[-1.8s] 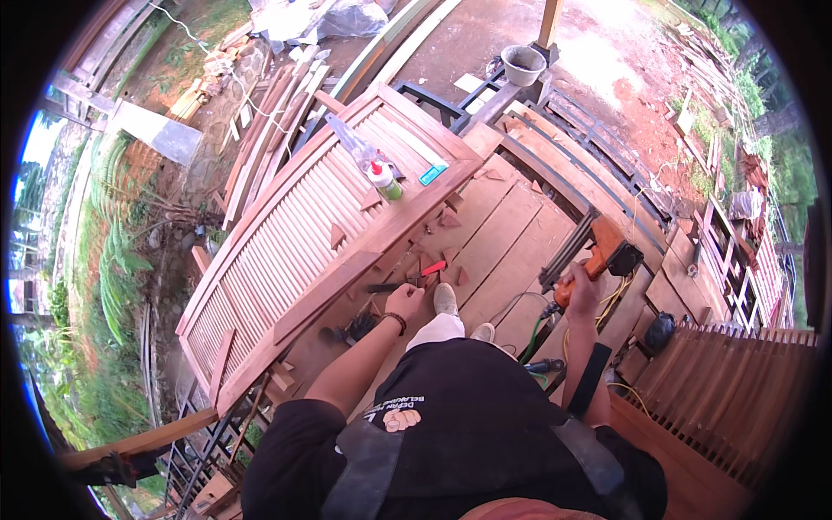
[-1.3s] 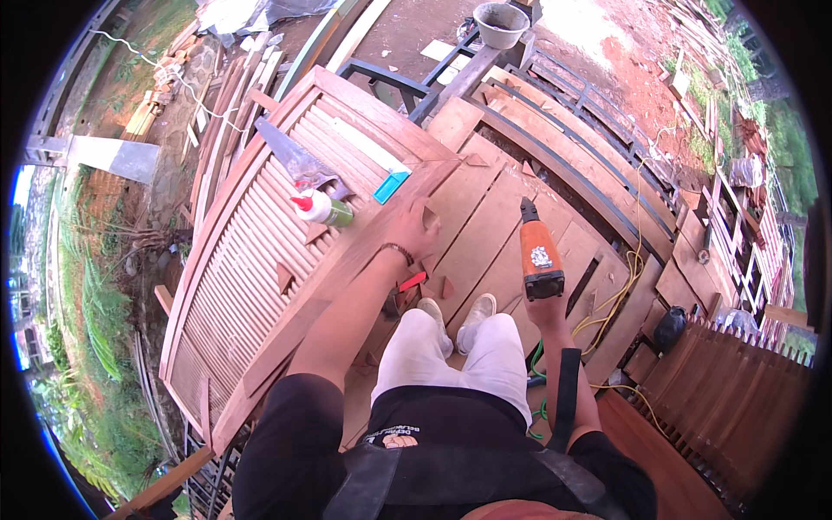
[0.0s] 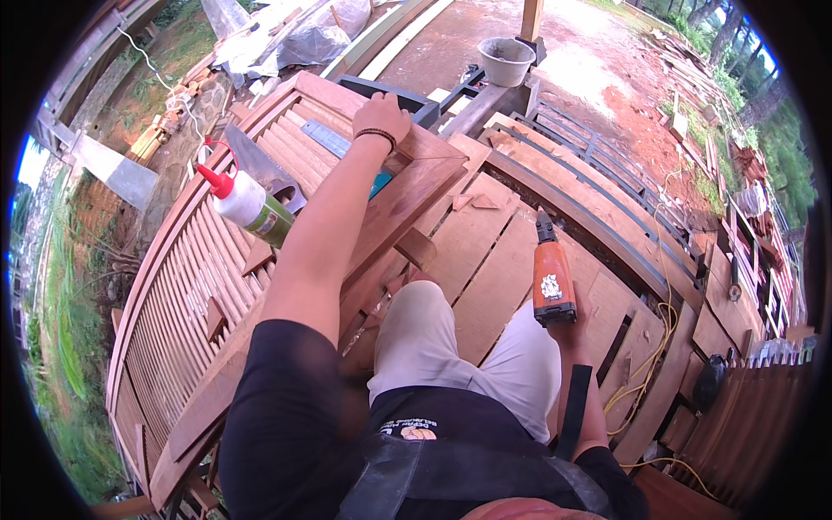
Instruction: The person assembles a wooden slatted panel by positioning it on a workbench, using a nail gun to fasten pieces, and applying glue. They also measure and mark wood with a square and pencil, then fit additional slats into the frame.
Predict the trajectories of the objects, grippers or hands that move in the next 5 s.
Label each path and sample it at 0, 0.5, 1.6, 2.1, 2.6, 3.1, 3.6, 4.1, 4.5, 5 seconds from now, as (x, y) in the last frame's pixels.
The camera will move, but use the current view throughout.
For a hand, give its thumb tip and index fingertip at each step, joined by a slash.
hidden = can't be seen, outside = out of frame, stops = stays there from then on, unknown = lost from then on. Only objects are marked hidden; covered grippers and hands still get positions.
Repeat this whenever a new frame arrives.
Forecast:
orange pneumatic nail gun: (553, 276) (494, 237) (486, 231) (487, 226) (485, 229) (488, 229) (499, 221) (501, 222) (504, 223) (509, 226)
left hand: (403, 111)/(391, 105) (435, 186)/(423, 149) (430, 179)/(429, 153) (428, 181)/(428, 152) (429, 174)/(427, 157) stops
right hand: (544, 297)/(557, 283) (495, 258)/(506, 223) (485, 252)/(490, 220) (484, 256)/(488, 217) (482, 250)/(488, 214) (495, 240)/(494, 207) (520, 226)/(509, 195) (532, 218)/(513, 196) (534, 217)/(518, 196) (538, 229)/(524, 204)

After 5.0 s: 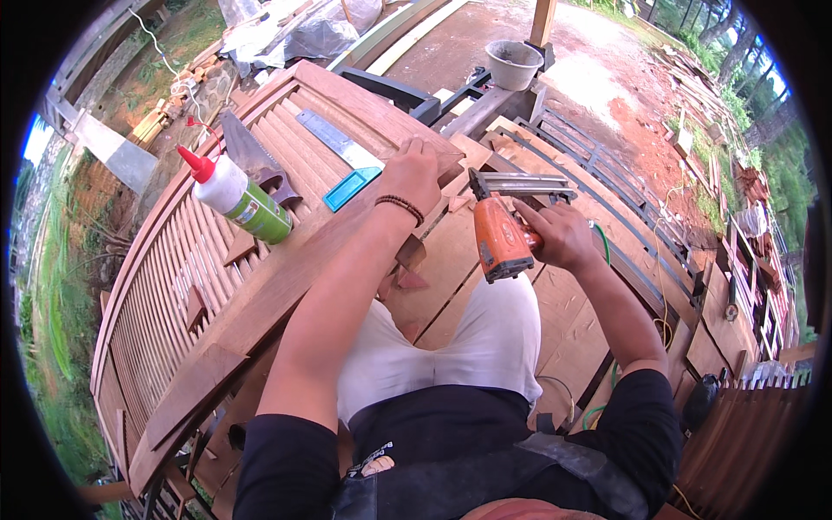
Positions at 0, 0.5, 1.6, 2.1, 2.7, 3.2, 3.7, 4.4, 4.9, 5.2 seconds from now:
orange pneumatic nail gun: (503, 230) (570, 282) (525, 287) (539, 316) (668, 408) (729, 115) outside outside (360, 35) outside
left hand: (428, 171)/(424, 155) (454, 169)/(433, 155) (443, 165)/(431, 132) (441, 178)/(433, 146) (385, 401)/(387, 388) (424, 299)/(417, 304) (458, 214)/(449, 222) (416, 181)/(386, 175) (448, 167)/(397, 161) (444, 164)/(396, 157)
right hand: (534, 234)/(520, 207) (558, 308)/(568, 292) (535, 315)/(545, 285) (549, 342)/(562, 311) (652, 447)/(659, 446) (726, 135)/(731, 140) outside outside (378, 39)/(359, 27) outside/(368, 1)

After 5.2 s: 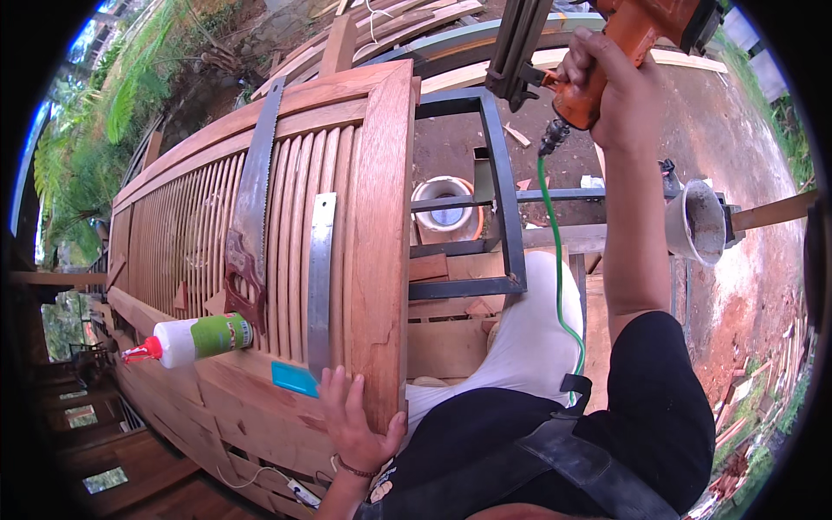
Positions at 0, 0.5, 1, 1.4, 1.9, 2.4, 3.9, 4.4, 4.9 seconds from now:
orange pneumatic nail gun: (611, 45) (492, 100) (479, 99) (477, 94) (477, 94) (478, 94) (660, 216) (597, 300) (515, 378)
left hand: (400, 413)/(359, 378) (396, 406)/(364, 374) (393, 408)/(363, 375) (392, 409)/(362, 376) (391, 411)/(362, 377) (392, 411)/(362, 377) (415, 406)/(390, 365) (416, 426)/(407, 396) (313, 507)/(318, 499)
right hand: (576, 42)/(576, 41) (471, 124)/(473, 122) (463, 121)/(465, 124) (462, 117)/(464, 118) (463, 118)/(465, 120) (463, 120)/(466, 122) (662, 261)/(665, 242) (638, 406)/(647, 396) (584, 415)/(599, 382)

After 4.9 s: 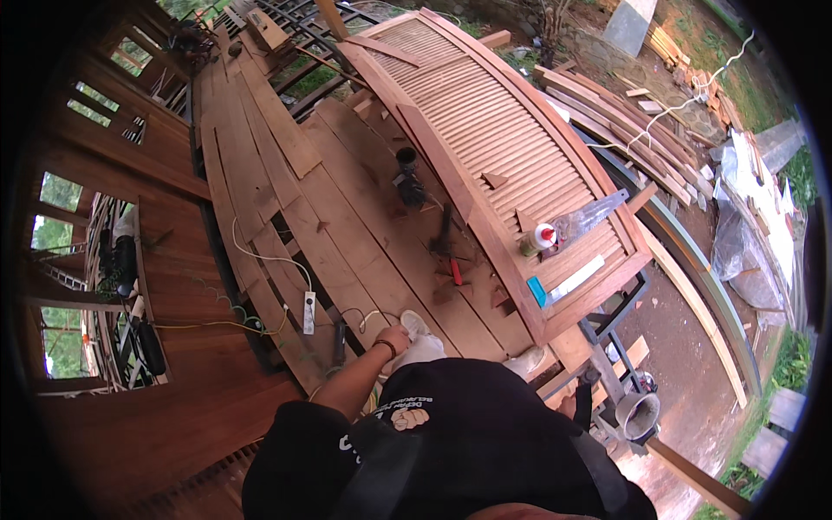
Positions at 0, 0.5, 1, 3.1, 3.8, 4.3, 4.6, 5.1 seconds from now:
orange pneumatic nail gun: (558, 363) (506, 355) (456, 268) hidden hidden hidden hidden hidden
louvered wooden door panel: (494, 149) (494, 149) (494, 149) (494, 149) (472, 129) (471, 139) (474, 146) (475, 147)
left hand: (404, 336)/(405, 333) (313, 343)/(313, 344) (321, 202)/(325, 202) (374, 147)/(369, 162) (390, 114)/(392, 130) (380, 123)/(386, 142) (359, 106)/(356, 130) (366, 104)/(368, 119)
right hand: (563, 403)/(575, 399) (492, 376)/(517, 370) (442, 294)/(470, 296) (438, 226)/(437, 227) (475, 225)/(472, 231) (471, 226)/(469, 229) (462, 217)/(459, 224) (466, 203)/(471, 215)

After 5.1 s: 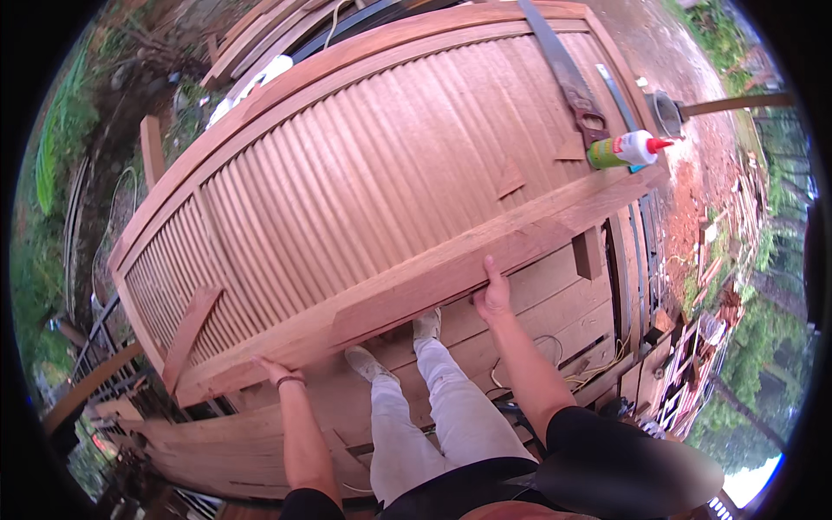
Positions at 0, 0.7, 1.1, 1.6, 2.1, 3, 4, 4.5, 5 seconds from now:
louvered wooden door panel: (370, 201) (320, 207) (291, 223) stops
mitered wooden trim board: (189, 334) (189, 334) (189, 334) (189, 334) (201, 319) (182, 362) (158, 311) (151, 320) (168, 278)
left hand: (250, 356)/(269, 347) (307, 316)/(318, 318) (371, 391)/(361, 382) (238, 357)/(221, 344) (211, 334)/(196, 317) (178, 348)/(181, 345) (170, 301)/(152, 297) (159, 308)/(142, 304) (182, 264)/(163, 257)
right hand: (487, 259)/(488, 249) (537, 251)/(523, 257) (451, 401)/(463, 390) (409, 414)/(424, 403) (411, 424)/(424, 413) (301, 335)/(301, 317) (294, 316)/(297, 296) (285, 322)/(294, 301) (279, 325)/(290, 302)

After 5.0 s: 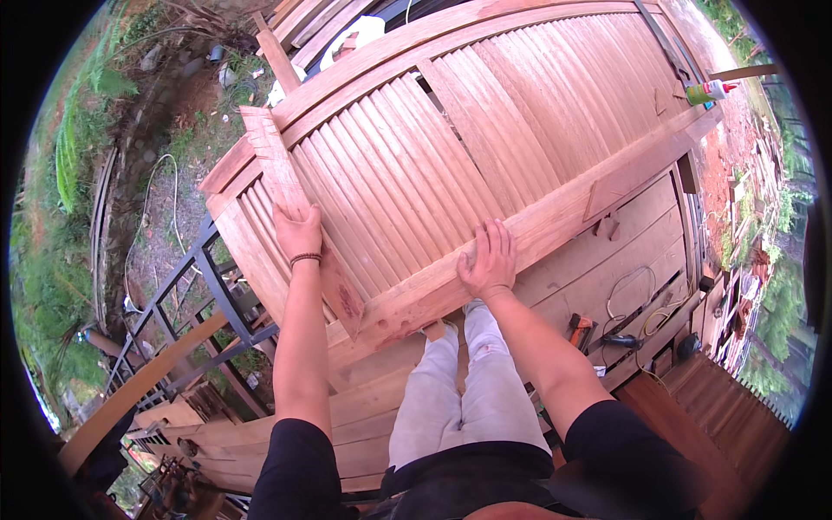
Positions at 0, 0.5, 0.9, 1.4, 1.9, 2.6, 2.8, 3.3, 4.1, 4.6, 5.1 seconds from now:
mitered wooden trim board: (299, 221) (342, 209) (433, 299) (449, 292) (443, 292) (441, 294) (442, 294) (443, 290) stops
left hand: (316, 203)/(278, 202) (355, 206)/(346, 202) (440, 315)/(420, 285) (468, 307)/(439, 265) stops
right hand: (466, 255)/(482, 225) (463, 260)/(477, 229) (567, 200)/(568, 191) (458, 117)/(461, 100) (455, 114)/(459, 98) (422, 71)/(431, 42) (428, 54)/(437, 27) (435, 76)/(448, 50) (432, 86)/(446, 60) (448, 97)/(445, 80) (443, 90)/(443, 73)

